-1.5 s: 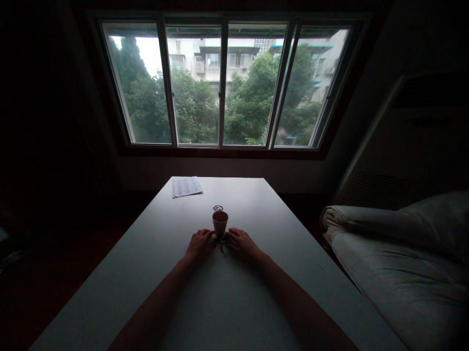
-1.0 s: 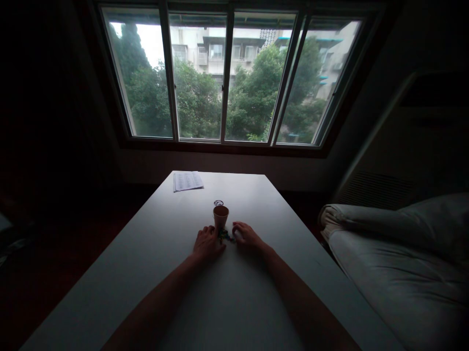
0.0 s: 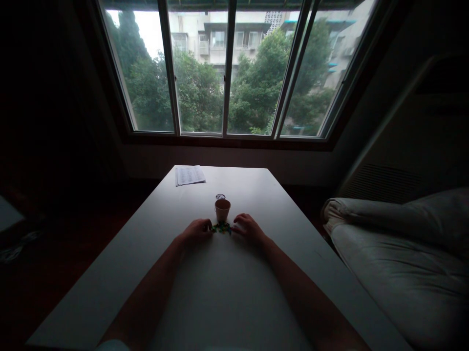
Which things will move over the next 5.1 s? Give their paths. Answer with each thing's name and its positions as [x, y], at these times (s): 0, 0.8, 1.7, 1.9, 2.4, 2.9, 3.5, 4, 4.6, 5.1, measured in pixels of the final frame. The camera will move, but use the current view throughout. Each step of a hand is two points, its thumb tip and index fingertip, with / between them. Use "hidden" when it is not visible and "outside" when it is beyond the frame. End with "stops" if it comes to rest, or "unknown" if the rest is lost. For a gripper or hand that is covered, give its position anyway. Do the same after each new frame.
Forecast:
left hand: [211, 233]/[211, 230] [210, 224]/[213, 219] [218, 229]/[218, 225] stops
right hand: [234, 230]/[235, 224] [225, 232]/[225, 224] [228, 228]/[227, 228] [231, 226]/[230, 226] [227, 227]/[229, 227] [229, 228]/[228, 228] [231, 227]/[231, 228] [233, 226]/[232, 228] [233, 228]/[234, 228] [235, 230]/[234, 227]

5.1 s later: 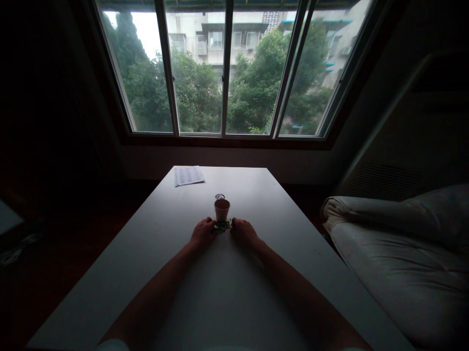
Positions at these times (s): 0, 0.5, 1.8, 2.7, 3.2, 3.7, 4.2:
right hand: [235, 229]/[233, 227] [234, 228]/[233, 228] [227, 201]/[228, 202] [235, 216]/[233, 215] [232, 219]/[231, 219] [237, 210]/[235, 209] [232, 210]/[227, 207]

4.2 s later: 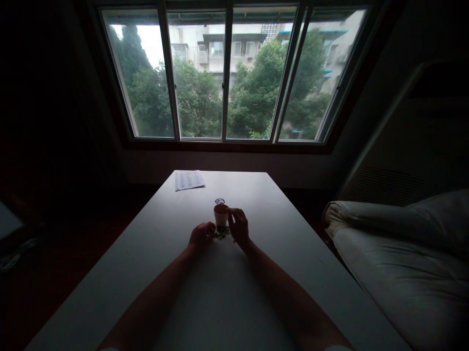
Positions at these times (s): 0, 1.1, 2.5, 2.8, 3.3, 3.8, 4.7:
left hand: [212, 232]/[215, 231] [207, 227]/[208, 226] [213, 233]/[214, 227] [216, 236]/[218, 228] [210, 231]/[213, 225] [217, 240]/[224, 230] [216, 237]/[220, 227]
right hand: [231, 215]/[226, 212] [219, 232]/[220, 232] [223, 220]/[222, 210] [226, 219]/[224, 214] [227, 219]/[224, 218] [233, 223]/[231, 223] [235, 226]/[231, 225]

